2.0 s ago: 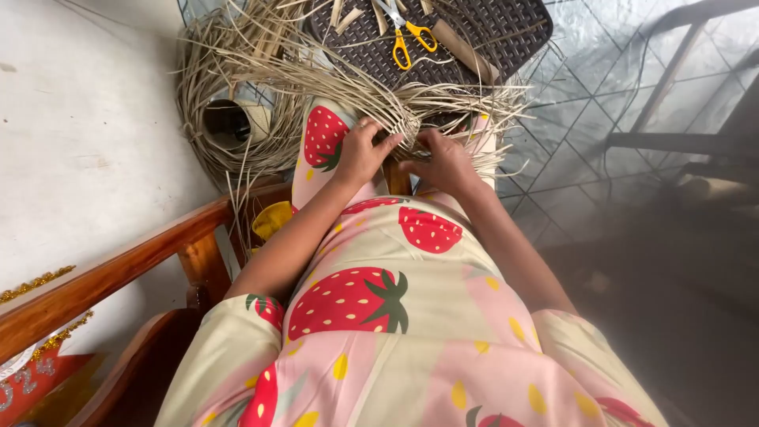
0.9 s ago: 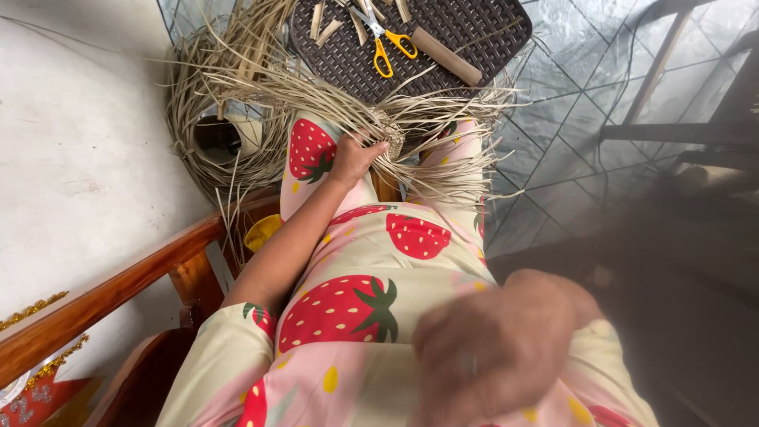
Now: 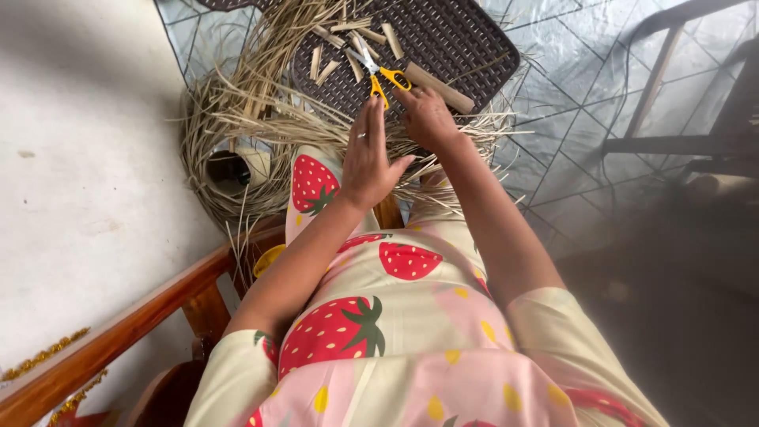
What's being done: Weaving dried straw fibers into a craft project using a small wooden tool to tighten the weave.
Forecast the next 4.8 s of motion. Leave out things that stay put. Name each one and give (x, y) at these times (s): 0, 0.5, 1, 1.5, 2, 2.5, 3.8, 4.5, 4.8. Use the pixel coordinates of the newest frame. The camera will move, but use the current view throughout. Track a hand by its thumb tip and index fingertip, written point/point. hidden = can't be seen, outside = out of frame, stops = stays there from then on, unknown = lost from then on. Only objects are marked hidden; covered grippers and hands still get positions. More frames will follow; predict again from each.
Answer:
flat wooden tool: (440, 88) (440, 88) (427, 89) (440, 60) (440, 60) (440, 60) (433, 49) (444, 60) (436, 67)
single straw strand: hidden hidden hidden hidden hidden hidden hidden outside (417, 18)
left hand: (412, 157)/(383, 101) (393, 163)/(387, 124) (419, 166)/(409, 137) (348, 115)/(331, 116) (285, 112)/(296, 81) (248, 166)/(256, 180) outside (356, 41)/(370, 55) (350, 75)/(362, 90)
right hand: (407, 117)/(394, 89) (442, 149)/(441, 153) (432, 112)/(438, 98) (423, 104)/(421, 94) (407, 128)/(407, 127) (410, 128)/(410, 127) (434, 72)/(446, 34) (443, 82)/(450, 67) (438, 85)/(446, 73)

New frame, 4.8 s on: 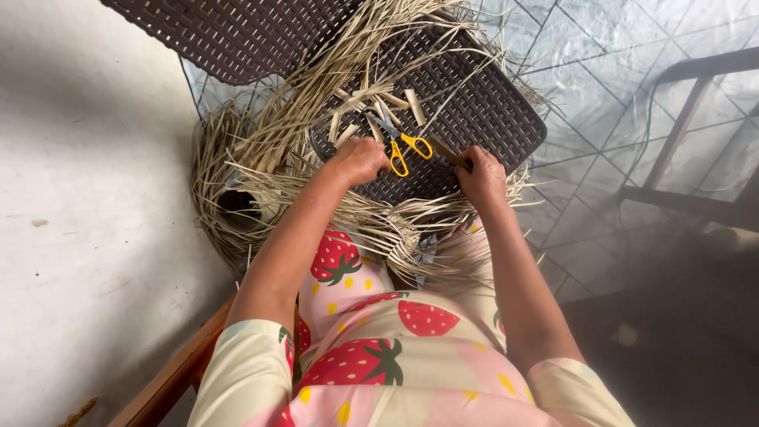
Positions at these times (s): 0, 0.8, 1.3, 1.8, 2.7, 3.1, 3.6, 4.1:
flat wooden tool: (454, 157) (549, 130) (634, 150) (582, 161) (559, 167) (426, 178) (475, 193) (476, 188)
single straw strand: (436, 114) (446, 131) (467, 153) (439, 145) (427, 198) (416, 197) (404, 196) (404, 190)
left hand: (374, 161)/(385, 173) (361, 157)/(382, 156) (347, 162)/(364, 168) (232, 139)/(218, 122) (228, 168)/(233, 165) (420, 220)/(428, 206) (364, 199)/(359, 183) (313, 175)/(319, 152)
right hand: (456, 171)/(463, 161) (518, 120)/(523, 120) (595, 130)/(599, 126) (564, 143)/(562, 139) (540, 141)/(542, 144) (400, 198)/(402, 186) (458, 186)/(451, 179) (459, 179)/(454, 175)

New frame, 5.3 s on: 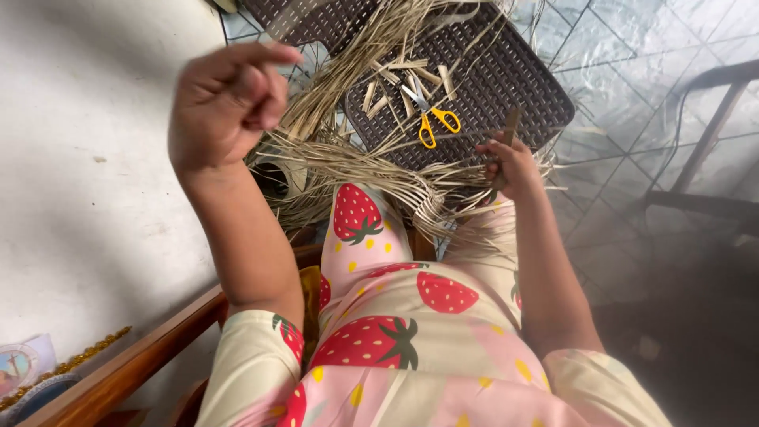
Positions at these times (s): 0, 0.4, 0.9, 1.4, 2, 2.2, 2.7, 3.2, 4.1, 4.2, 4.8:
flat wooden tool: (505, 148) (517, 147) (506, 144) (538, 153) (519, 140) (521, 147) (490, 147) (537, 135) (557, 135) (533, 149) (437, 163)
single straw strand: (409, 142) (446, 158) (316, 189) (235, 225) (461, 156) (462, 122) (447, 156) (466, 151) (462, 145) (458, 147) (417, 173)
left hand: (253, 79)/(287, 58) (428, 160)/(427, 162) (25, 297)/(25, 301) outside (440, 154)/(448, 153) (413, 137)/(416, 131) (434, 168)/(433, 160) (444, 163)/(443, 159) (393, 167)/(395, 168) (407, 172)/(407, 172) (422, 188)/(419, 192)
right hand: (493, 145)/(494, 135) (495, 146)/(464, 137) (496, 130)/(475, 146) (527, 146)/(512, 157) (515, 124)/(499, 122) (515, 162)/(523, 160) (470, 141)/(463, 141) (501, 136)/(508, 136) (541, 129)/(537, 117) (527, 136)/(506, 129) (419, 166)/(434, 179)

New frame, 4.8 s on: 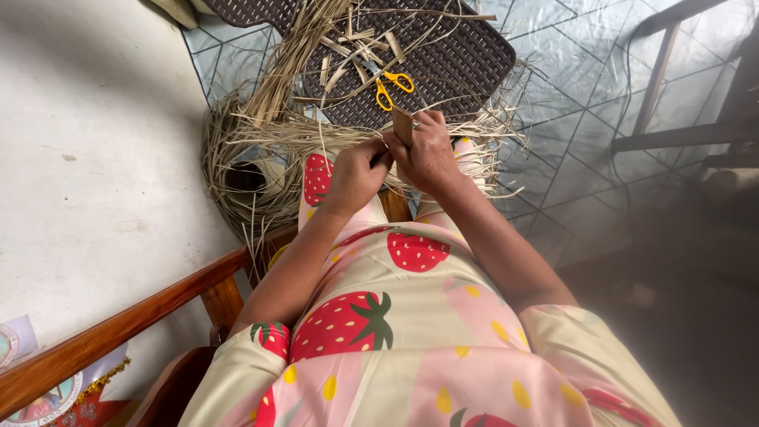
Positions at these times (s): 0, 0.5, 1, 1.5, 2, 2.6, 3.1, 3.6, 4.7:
flat wooden tool: (403, 129) (523, 99) (458, 123) (397, 135) (522, 102) (418, 131) (497, 130) (459, 99) (458, 125)
single straw strand: (384, 142) (421, 154) (407, 135) (390, 159) (422, 150) (396, 161) (413, 136) (439, 166) (417, 152)
left hand: (391, 157)/(389, 163) (342, 212)/(332, 221) (378, 151)/(384, 149) (390, 168)/(388, 171) (374, 203)/(372, 208) (388, 164)/(392, 169) (368, 152)/(378, 153) (423, 198)/(427, 204) (392, 165)/(382, 180)
right hand: (384, 134)/(402, 147) (516, 91)/(517, 105) (445, 115)/(420, 115) (386, 143)/(407, 153) (518, 88)/(515, 110) (398, 126)/(408, 142) (518, 132)/(476, 124) (449, 82)/(435, 97) (448, 113)/(456, 133)

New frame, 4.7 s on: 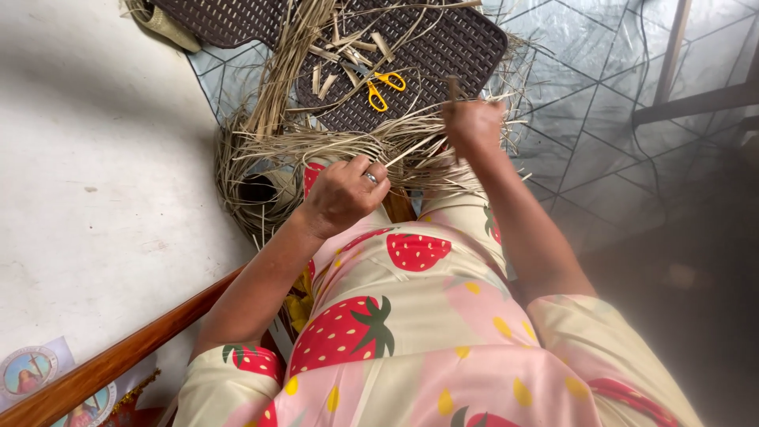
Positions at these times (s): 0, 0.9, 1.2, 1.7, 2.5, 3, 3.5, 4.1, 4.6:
flat wooden tool: (454, 116) (478, 89) (436, 134) (470, 88) (383, 153) (407, 145) (403, 179) (618, 60) (386, 159)
single straw strand: (413, 149) (400, 151) (378, 163) (416, 174) (333, 122) (352, 106) hidden hidden (371, 162)
left hand: (383, 167)/(376, 182) (350, 194)/(355, 201) (367, 174)/(359, 182) (378, 220)/(371, 220) (331, 281)/(290, 263) (301, 350)/(312, 348) (344, 158)/(344, 152) (322, 154)/(317, 156) (371, 177)/(370, 177)
right hand: (443, 105)/(454, 124) (483, 89)/(481, 106) (418, 132)/(397, 128) (461, 69)/(469, 87) (374, 171)/(366, 168) (387, 154)/(384, 157) (391, 180)/(385, 172) (567, 67)/(588, 23) (372, 158)/(381, 164)

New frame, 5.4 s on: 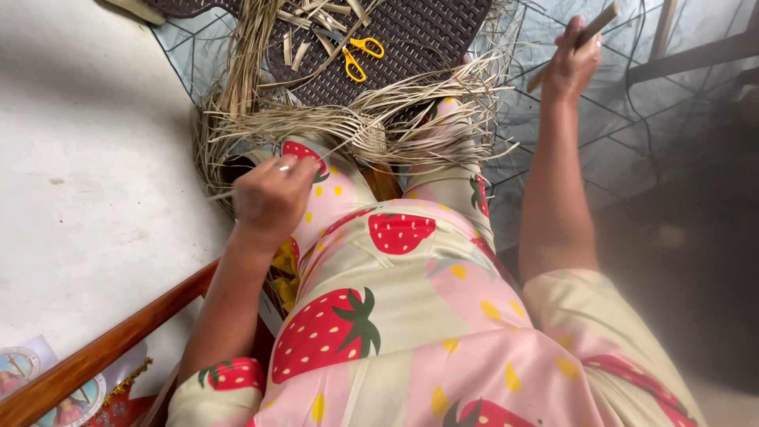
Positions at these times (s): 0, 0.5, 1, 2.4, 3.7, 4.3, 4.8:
flat wooden tool: (574, 46) (415, 113) (437, 90) (481, 54) (366, 140) (384, 103) (420, 78)
single straw strand: (385, 119) (380, 124) (387, 136) (387, 141) (357, 142) (366, 145) (379, 148)
left hand: (309, 166)/(309, 164) (342, 139)/(341, 141) (335, 166)/(337, 181) (308, 199)/(311, 198) (357, 146)/(360, 151) (352, 176)/(356, 174) (342, 205)/(347, 204)
right hand: (570, 21)/(556, 34) (393, 108)/(403, 129) (431, 73)/(435, 92) (475, 52)/(477, 58) (374, 140)/(362, 137) (385, 114)/(386, 103) (420, 89)/(424, 76)

